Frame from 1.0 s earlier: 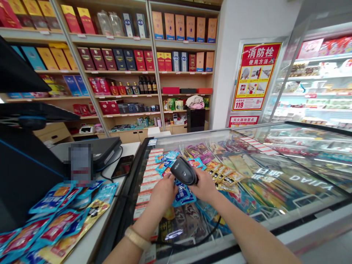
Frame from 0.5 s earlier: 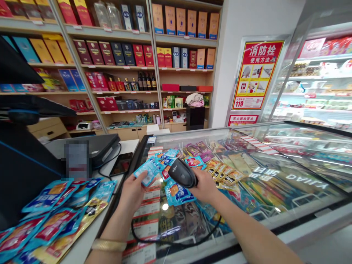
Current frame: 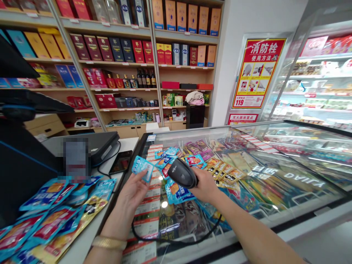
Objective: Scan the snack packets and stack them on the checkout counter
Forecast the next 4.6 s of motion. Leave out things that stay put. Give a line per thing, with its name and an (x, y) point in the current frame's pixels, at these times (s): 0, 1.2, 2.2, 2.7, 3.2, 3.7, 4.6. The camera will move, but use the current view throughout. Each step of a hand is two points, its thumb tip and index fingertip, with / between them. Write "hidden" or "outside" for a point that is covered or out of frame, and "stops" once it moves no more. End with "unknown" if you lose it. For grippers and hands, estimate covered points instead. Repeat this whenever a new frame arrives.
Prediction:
black handheld barcode scanner: (183, 173) (179, 178) (183, 176) (184, 173) (183, 171) (183, 170) (178, 179)
blue snack packet: (143, 169) (143, 165) hidden hidden outside stops
blue snack packet: (177, 192) (177, 192) (177, 192) (177, 192) (177, 192) (182, 191) (142, 169)
right hand: (188, 184)/(187, 178) (186, 188)/(184, 183) (189, 186)/(186, 181) (188, 184)/(187, 178) (187, 182)/(186, 174) (187, 181)/(186, 175) (184, 190)/(183, 184)

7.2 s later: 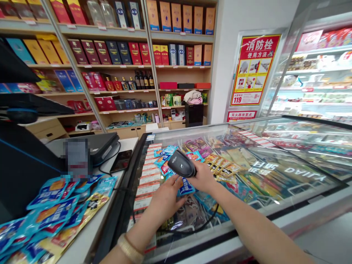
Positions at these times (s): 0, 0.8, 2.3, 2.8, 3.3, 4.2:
black handheld barcode scanner: (181, 164) (182, 163) (175, 174) (175, 174) (178, 172) (182, 160)
blue snack packet: (186, 186) (161, 179) (141, 170) (141, 171) (97, 183) (96, 189)
left hand: (182, 198)/(183, 181) (167, 177)/(167, 176) (144, 169)/(142, 167) (143, 167)/(141, 166) (113, 182)/(111, 178) (173, 166)/(167, 161)
right hand: (185, 174)/(184, 169) (186, 174)/(184, 168) (184, 185)/(181, 180) (184, 184)/(182, 180) (184, 182)/(182, 176) (186, 171)/(186, 166)

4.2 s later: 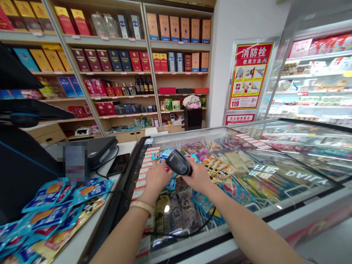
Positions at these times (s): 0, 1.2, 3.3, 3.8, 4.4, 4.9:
black handheld barcode scanner: (178, 163) (172, 175) (174, 173) (174, 172) (179, 165) (178, 164)
blue and red snack packet: (167, 167) (140, 176) hidden (13, 234) stops
blue snack packet: hidden hidden (165, 184) (165, 184) (165, 184) (167, 176)
left hand: (170, 169)/(165, 164) (142, 174)/(140, 175) unknown
right hand: (182, 174)/(183, 169) (179, 186)/(178, 180) (180, 185)/(178, 178) (181, 184)/(177, 175) (183, 176)/(182, 169) (183, 175)/(182, 167)

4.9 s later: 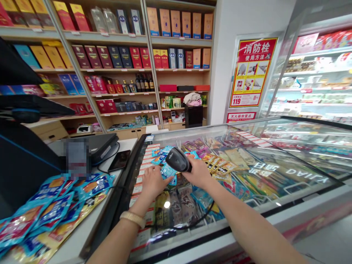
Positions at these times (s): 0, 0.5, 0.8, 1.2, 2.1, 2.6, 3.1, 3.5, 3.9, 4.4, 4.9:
black handheld barcode scanner: (178, 161) (176, 164) (173, 169) (174, 169) (174, 169) (175, 169) (176, 167) (178, 163) (178, 162) (177, 163) (173, 171)
blue snack packet: (167, 172) (150, 161) (148, 163) (150, 164) (149, 164) (99, 180) (74, 196) (74, 194) stops
blue snack packet: (173, 180) (173, 180) (173, 180) (173, 180) (173, 180) (173, 180) (173, 180) (173, 180) (168, 176) (162, 176) (147, 169)
left hand: (170, 177)/(160, 170) (152, 165)/(146, 164) (149, 164)/(146, 163) (150, 165)/(148, 163) (150, 165)/(148, 162) (99, 181)/(99, 176) (62, 205)/(82, 189) (104, 184)/(106, 175) (169, 178)/(158, 176) (159, 180)/(156, 173) (147, 167)/(145, 165)
right hand: (182, 171)/(182, 164) (181, 175)/(180, 167) (179, 179)/(178, 173) (180, 179)/(179, 173) (180, 179)/(179, 172) (181, 179)/(180, 172) (182, 177)/(180, 170) (182, 174)/(182, 167) (182, 172)/(182, 165) (181, 173)/(181, 165) (180, 181)/(179, 174)

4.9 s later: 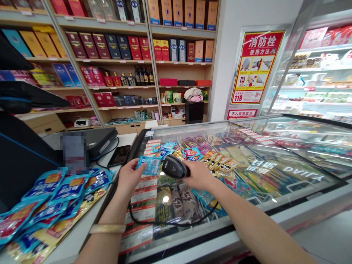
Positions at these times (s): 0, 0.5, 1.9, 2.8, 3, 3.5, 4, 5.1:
black handheld barcode scanner: (175, 167) (175, 168) (176, 167) (182, 156) (182, 154) (180, 155) (180, 157) (173, 168)
blue snack packet: (149, 165) (149, 165) hidden hidden (35, 199) stops
blue snack packet: hidden hidden (158, 156) (158, 156) (158, 156) (159, 152) (144, 157) (139, 160)
right hand: (182, 178)/(181, 171) (182, 178)/(181, 172) (183, 177)/(182, 171) (185, 167)/(185, 160) (186, 166)/(186, 158) (184, 166)/(185, 158) (184, 168)/(184, 160) (180, 179)/(179, 174)

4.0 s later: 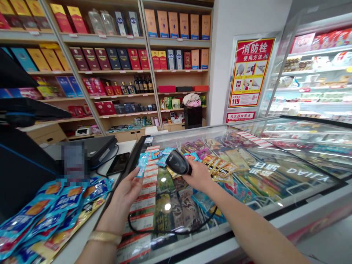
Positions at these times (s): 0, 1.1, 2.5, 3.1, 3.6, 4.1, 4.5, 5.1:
black handheld barcode scanner: (178, 163) (171, 174) (177, 168) (180, 162) (181, 157) (177, 160) stops
blue snack packet: (142, 164) (138, 167) hidden outside hidden hidden hidden hidden
blue snack packet: (163, 161) (163, 161) (163, 161) (163, 161) (162, 167) (160, 173) (159, 178) (155, 186)
blue snack packet: (167, 152) (167, 152) (167, 152) (167, 152) (166, 159) (166, 166) (166, 172) (164, 174)
gold snack packets: (172, 173) (172, 173) (172, 173) (172, 173) (172, 173) (171, 179) (168, 207) (168, 207)
right hand: (183, 174)/(182, 166) (179, 185)/(178, 180) (182, 179)/(180, 172) (185, 174)/(183, 165) (184, 168)/(184, 162) (181, 171)/(182, 164) (180, 172)/(182, 166) (179, 174)/(181, 167)

